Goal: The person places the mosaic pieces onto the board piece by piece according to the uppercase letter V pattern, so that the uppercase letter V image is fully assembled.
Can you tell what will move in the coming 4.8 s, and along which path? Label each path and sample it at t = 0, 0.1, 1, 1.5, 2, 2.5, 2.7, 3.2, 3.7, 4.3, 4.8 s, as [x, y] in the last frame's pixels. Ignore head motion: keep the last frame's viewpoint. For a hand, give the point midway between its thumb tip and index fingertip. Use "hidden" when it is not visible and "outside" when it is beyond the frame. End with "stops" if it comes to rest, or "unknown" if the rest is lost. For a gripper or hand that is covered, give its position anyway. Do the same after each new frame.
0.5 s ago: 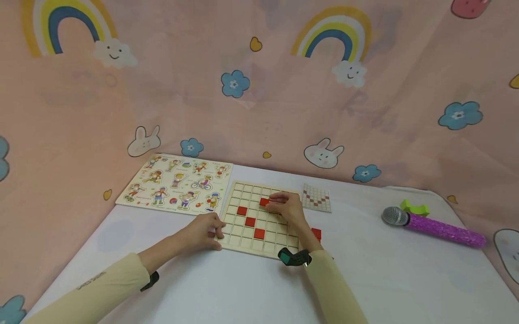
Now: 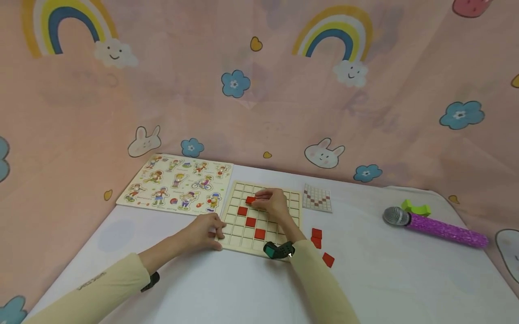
red square mosaic tile: [251, 201] [248, 201] [235, 201] stops
right hand: [261, 199] [259, 200] [246, 199] [245, 199] [250, 198] [282, 202] [294, 206] [327, 219] [343, 250] [338, 256] [341, 251]

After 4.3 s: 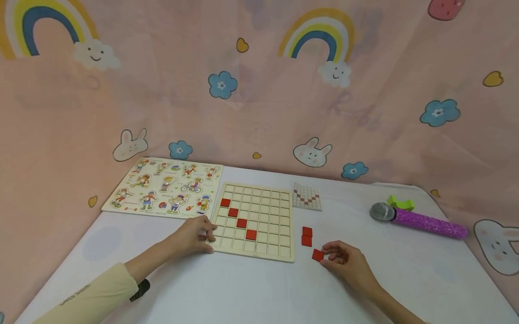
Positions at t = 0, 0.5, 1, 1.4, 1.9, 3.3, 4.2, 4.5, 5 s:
red square mosaic tile: [318, 256] [320, 254] [316, 243] [313, 236] [301, 232] [270, 227] [265, 226] stops
right hand: [328, 253] [331, 248] [329, 240] [326, 233] [314, 228] [281, 223] [277, 223] [275, 222] [301, 218]

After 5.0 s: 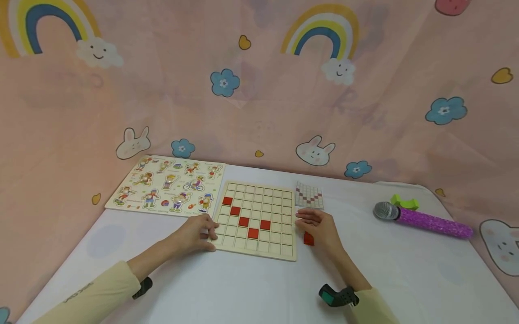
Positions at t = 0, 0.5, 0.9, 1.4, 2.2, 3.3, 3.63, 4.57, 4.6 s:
red square mosaic tile: [309, 239] [309, 239] [302, 241] [302, 244] [305, 237] [299, 219] [296, 217] [282, 217] [282, 217]
right hand: [303, 217] [324, 234] [315, 238] [313, 241] [317, 235] [311, 216] [308, 214] [293, 213] [293, 213]

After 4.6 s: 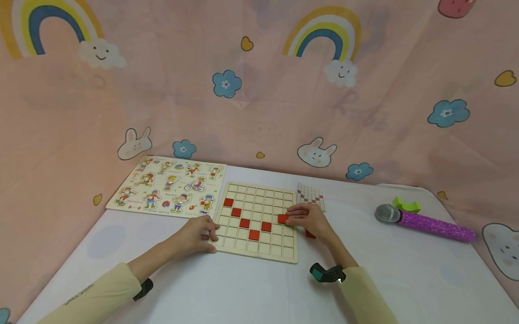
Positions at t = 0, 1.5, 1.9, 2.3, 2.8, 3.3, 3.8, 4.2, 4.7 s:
red square mosaic tile: [310, 234] [310, 234] [310, 234] [310, 234] [311, 232] [312, 225] [307, 218] [300, 214] [296, 212]
right hand: [294, 215] [295, 214] [310, 214] [323, 220] [323, 230] [324, 222] [319, 215] [313, 212] [308, 209]

